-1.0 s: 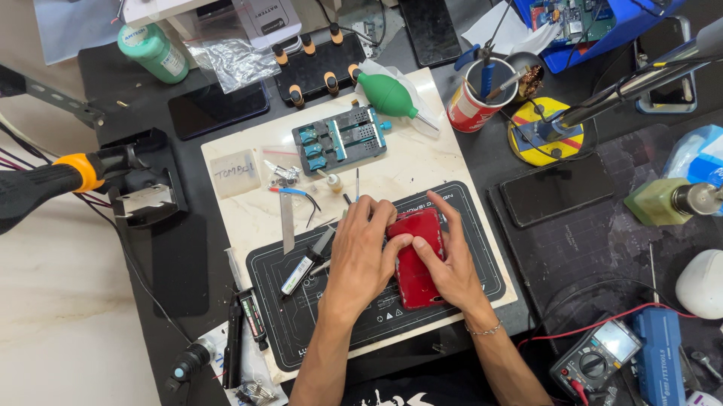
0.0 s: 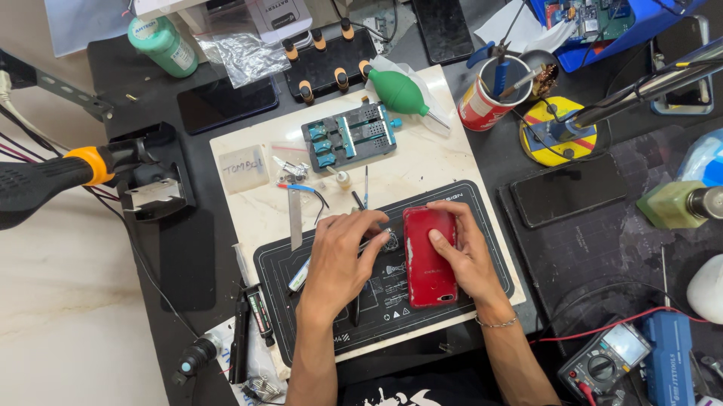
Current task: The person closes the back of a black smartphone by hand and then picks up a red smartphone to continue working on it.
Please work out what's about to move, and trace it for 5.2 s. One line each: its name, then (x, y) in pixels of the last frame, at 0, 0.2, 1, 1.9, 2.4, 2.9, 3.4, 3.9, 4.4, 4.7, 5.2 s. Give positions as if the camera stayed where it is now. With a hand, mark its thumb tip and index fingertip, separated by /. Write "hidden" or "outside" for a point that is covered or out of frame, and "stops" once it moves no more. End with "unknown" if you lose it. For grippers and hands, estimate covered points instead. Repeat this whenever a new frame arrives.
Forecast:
thin silver hand tool: hidden hidden (313, 260) (320, 230) (319, 219) (319, 216) (318, 221) (319, 224) (318, 252) (321, 218) (318, 246)
left hand: (386, 234)/(384, 219) (392, 236)/(397, 220) (380, 241)/(395, 228) (369, 240)/(395, 222) (367, 239)/(393, 222) (366, 236)/(393, 219) (369, 239)/(394, 221) (367, 241)/(394, 222) (377, 237)/(396, 221) stops

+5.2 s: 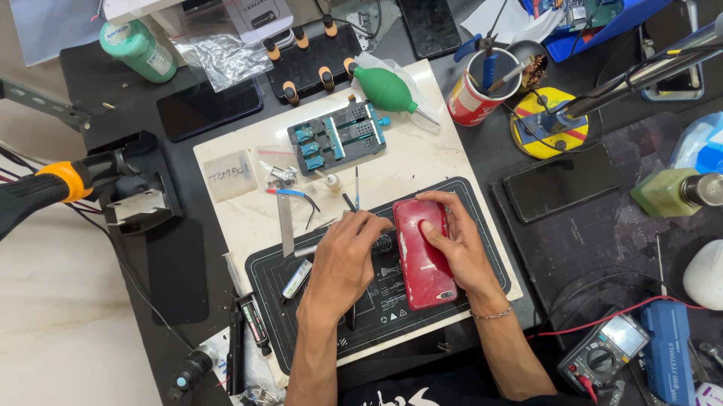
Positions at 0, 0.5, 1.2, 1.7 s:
thin silver hand tool: (310, 250) (308, 231) (310, 236) (290, 235)
left hand: (366, 240)/(386, 224) (360, 243)/(386, 229) (362, 241)/(384, 228) (349, 229)/(362, 218)

